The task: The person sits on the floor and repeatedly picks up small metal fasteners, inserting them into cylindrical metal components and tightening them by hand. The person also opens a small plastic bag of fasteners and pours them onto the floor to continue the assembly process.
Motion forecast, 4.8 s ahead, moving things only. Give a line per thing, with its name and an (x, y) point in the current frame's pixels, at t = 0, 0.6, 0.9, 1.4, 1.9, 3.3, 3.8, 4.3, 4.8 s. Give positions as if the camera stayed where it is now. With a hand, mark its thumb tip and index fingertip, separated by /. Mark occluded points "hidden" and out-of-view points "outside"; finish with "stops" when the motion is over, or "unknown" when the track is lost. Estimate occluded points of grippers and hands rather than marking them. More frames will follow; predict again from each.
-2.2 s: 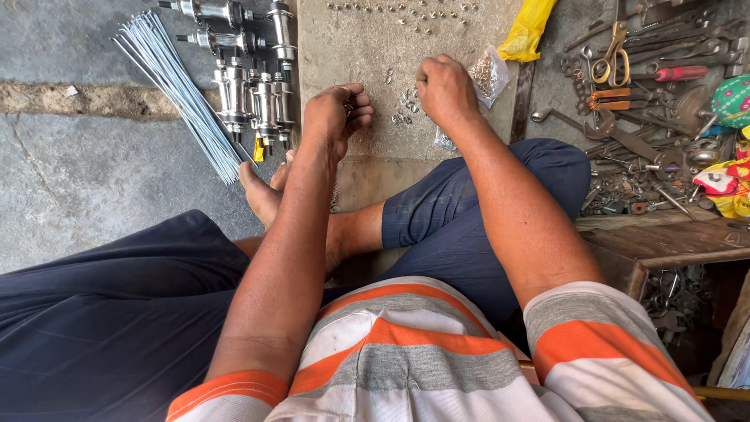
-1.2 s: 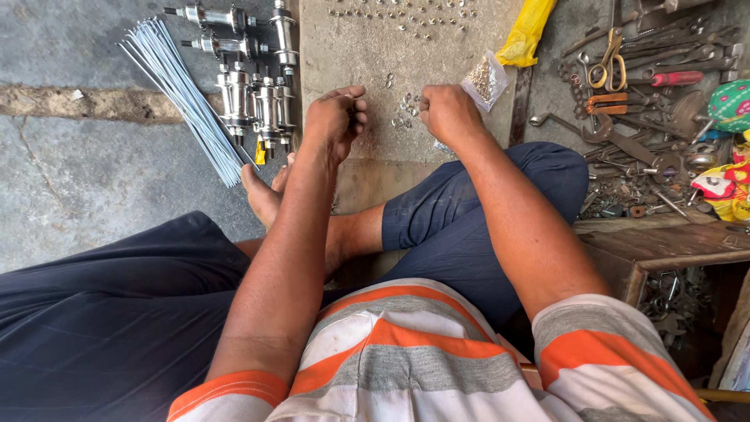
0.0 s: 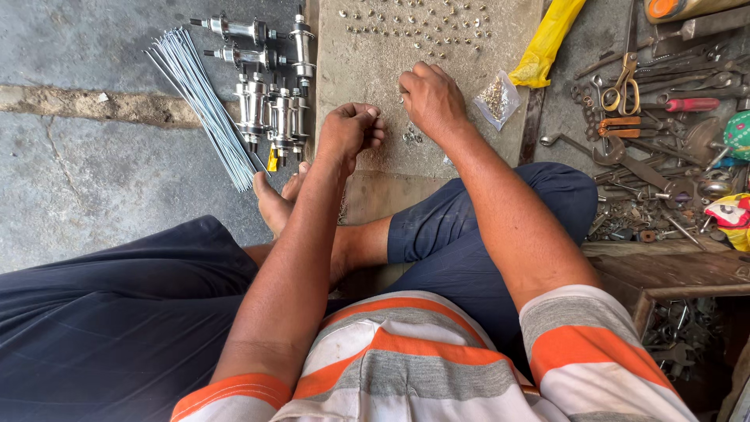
small metal washer: hidden (384, 106) (382, 105) (374, 104) (367, 106) (376, 106) (392, 103) (468, 56) hidden
right hand: (407, 97)/(409, 94) (388, 106)/(387, 100) (387, 104)/(387, 99) (382, 102)/(383, 100) (373, 109)/(376, 103) (385, 105)/(385, 102) (401, 106)/(398, 103) (465, 61)/(467, 50) (420, 110)/(421, 106)

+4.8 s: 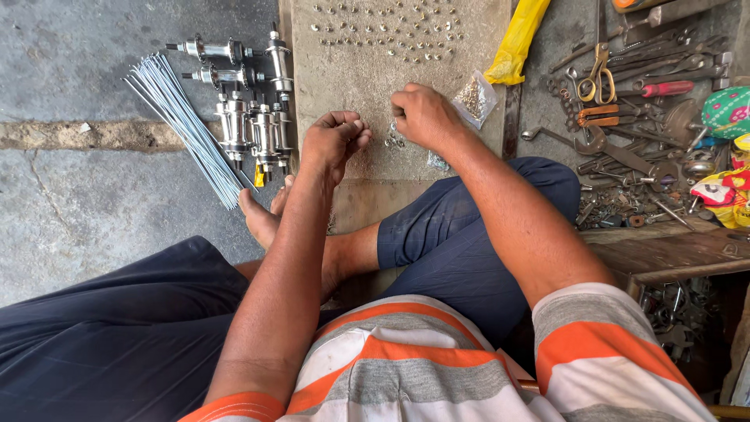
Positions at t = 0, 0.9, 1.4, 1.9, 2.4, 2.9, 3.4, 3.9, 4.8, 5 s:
small metal washer: hidden (348, 119) (389, 55) hidden hidden hidden hidden hidden hidden hidden
small metal washer: hidden hidden hidden hidden (375, 119) (357, 122) (378, 56) hidden hidden hidden
left hand: (355, 120)/(355, 117) (337, 110)/(353, 120) (359, 118)/(362, 120) (359, 118)/(358, 120) (358, 116)/(361, 124) (347, 116)/(361, 126) (356, 119)/(358, 122) (356, 118)/(356, 120) (356, 114)/(361, 121) (345, 114)/(359, 123)
right hand: (398, 115)/(398, 111) (361, 120)/(362, 115) (389, 61)/(392, 50) (416, 120)/(420, 115) (378, 120)/(383, 114) (364, 125)/(370, 119) (381, 65)/(385, 54) (408, 120)/(414, 115) (365, 119)/(363, 114) (365, 127)/(372, 120)

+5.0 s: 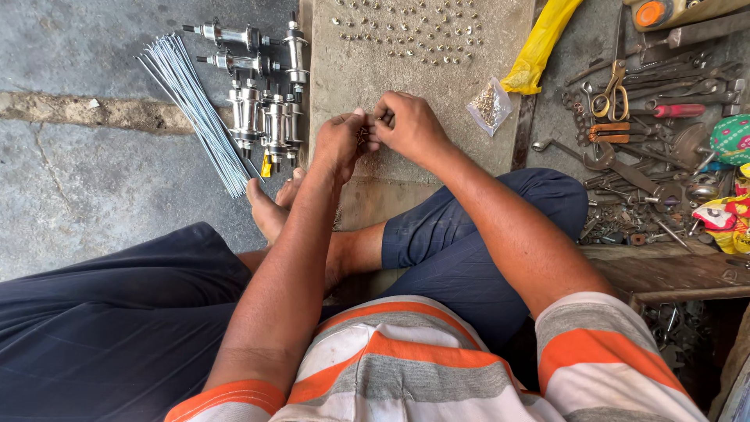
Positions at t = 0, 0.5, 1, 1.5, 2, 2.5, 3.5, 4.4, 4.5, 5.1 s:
small metal washer: (369, 118) (381, 56) hidden hidden hidden hidden hidden hidden hidden hidden
small metal washer: hidden hidden hidden (372, 116) (367, 117) (374, 110) (375, 120) (368, 54) hidden hidden
left hand: (359, 112)/(372, 121) (359, 114)/(360, 116) (370, 117)/(369, 112) (366, 110)/(372, 118) (362, 112)/(368, 121) (367, 107)/(374, 109) (368, 115)/(370, 119) (350, 109)/(354, 117) (352, 108)/(358, 120) (367, 116)/(375, 125)
right hand: (378, 126)/(385, 119) (384, 65)/(389, 58) (412, 126)/(415, 120) (378, 117)/(377, 112) (374, 118)/(375, 112) (382, 108)/(378, 102) (381, 119)/(375, 114) (378, 62)/(373, 51) (383, 64)/(384, 52) (416, 137)/(415, 124)

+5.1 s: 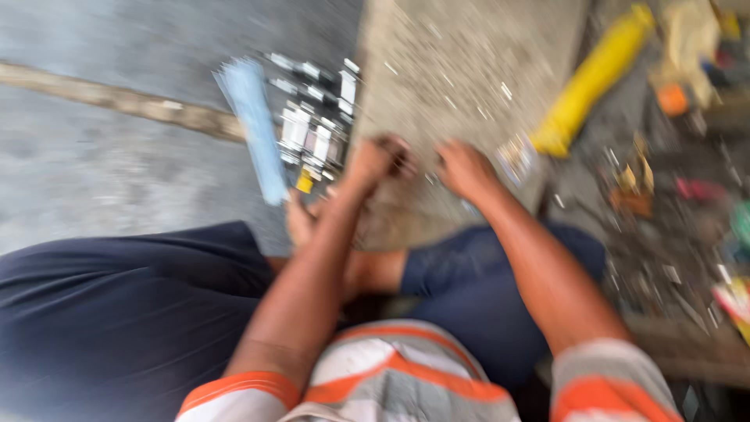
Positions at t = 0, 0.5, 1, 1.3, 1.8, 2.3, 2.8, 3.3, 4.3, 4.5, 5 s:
handful of small metal spoke nipples: (391, 159) hidden hidden hidden hidden hidden hidden (358, 142) (389, 147) stops
left hand: (398, 143)/(405, 151) (494, 231)/(494, 236) (473, 201)/(472, 209) (446, 181)/(453, 192) (409, 161)/(410, 165) (405, 152)/(403, 152) (388, 140)/(392, 146) (356, 121)/(351, 121) (395, 126)/(394, 131) stops
right hand: (441, 167)/(442, 155) (499, 236)/(500, 231) (470, 199)/(471, 192) (449, 182)/(454, 170) (430, 161)/(431, 151) (422, 151)/(422, 143) (421, 154)/(422, 146) (395, 125)/(397, 122) (443, 155)/(446, 150) (438, 152)/(443, 148) (404, 129)/(401, 126)

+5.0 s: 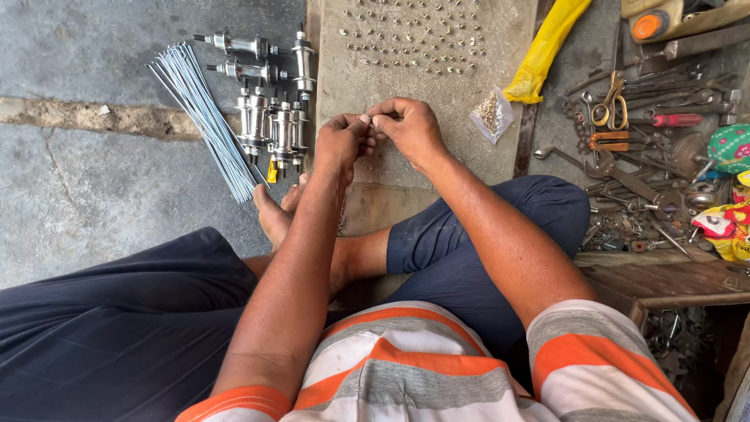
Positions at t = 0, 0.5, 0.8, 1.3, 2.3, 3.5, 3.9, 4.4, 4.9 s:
small metal washer: (370, 120) (359, 117) (366, 78) hidden hidden hidden hidden hidden hidden
small metal washer: hidden hidden hidden hidden hidden hidden hidden (386, 122) (363, 125)
left hand: (364, 116)/(367, 123) (355, 120)/(365, 125) (344, 120)/(357, 116) (353, 111)/(357, 115) (366, 112)/(367, 121) (359, 112)/(361, 119) (369, 122)/(368, 116) (374, 118)/(377, 126) (356, 110)/(370, 122)
right hand: (375, 119)/(372, 115) (368, 121)/(366, 117) (368, 81)/(370, 80) (392, 78)/(395, 71) (374, 115)/(371, 111) (400, 92)/(399, 85) (425, 141)/(430, 136) (392, 123)/(393, 117) (374, 124)/(377, 118)

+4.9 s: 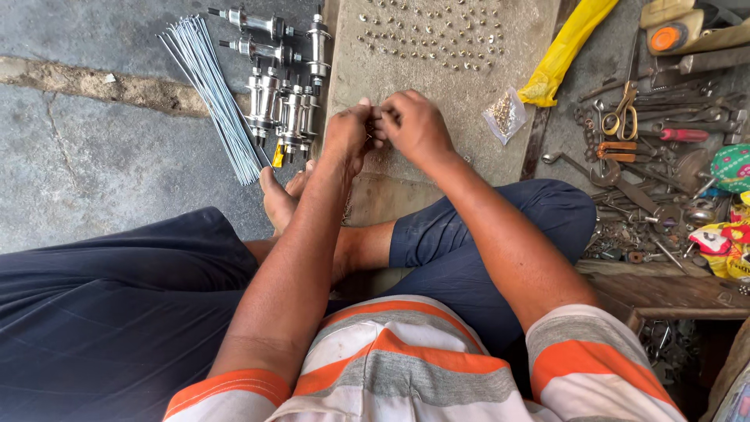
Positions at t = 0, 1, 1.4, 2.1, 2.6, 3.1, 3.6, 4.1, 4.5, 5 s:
handful of small metal spoke nipples: (369, 132) (364, 125) (370, 129) (367, 126) (367, 123) (362, 117) (347, 115) (355, 120) (366, 129) (369, 130)
small metal washer: hidden hidden hidden (393, 124) (390, 124) (385, 117) (364, 70) stops
left hand: (368, 100)/(381, 113) (371, 101)/(368, 108) (379, 111)/(383, 111) (385, 120)/(383, 116) (387, 121)/(383, 114) (378, 113)/(379, 108) (338, 101)/(343, 93) (358, 101)/(358, 96) (376, 109)/(374, 114) (375, 107)/(376, 114)
right hand: (385, 116)/(389, 110) (421, 139)/(416, 130) (415, 143)/(418, 137) (397, 121)/(398, 117) (396, 119)/(391, 116) (387, 119)/(391, 114) (364, 74)/(368, 67) (396, 138)/(391, 132) (389, 113)/(393, 109) (383, 110)/(380, 106)

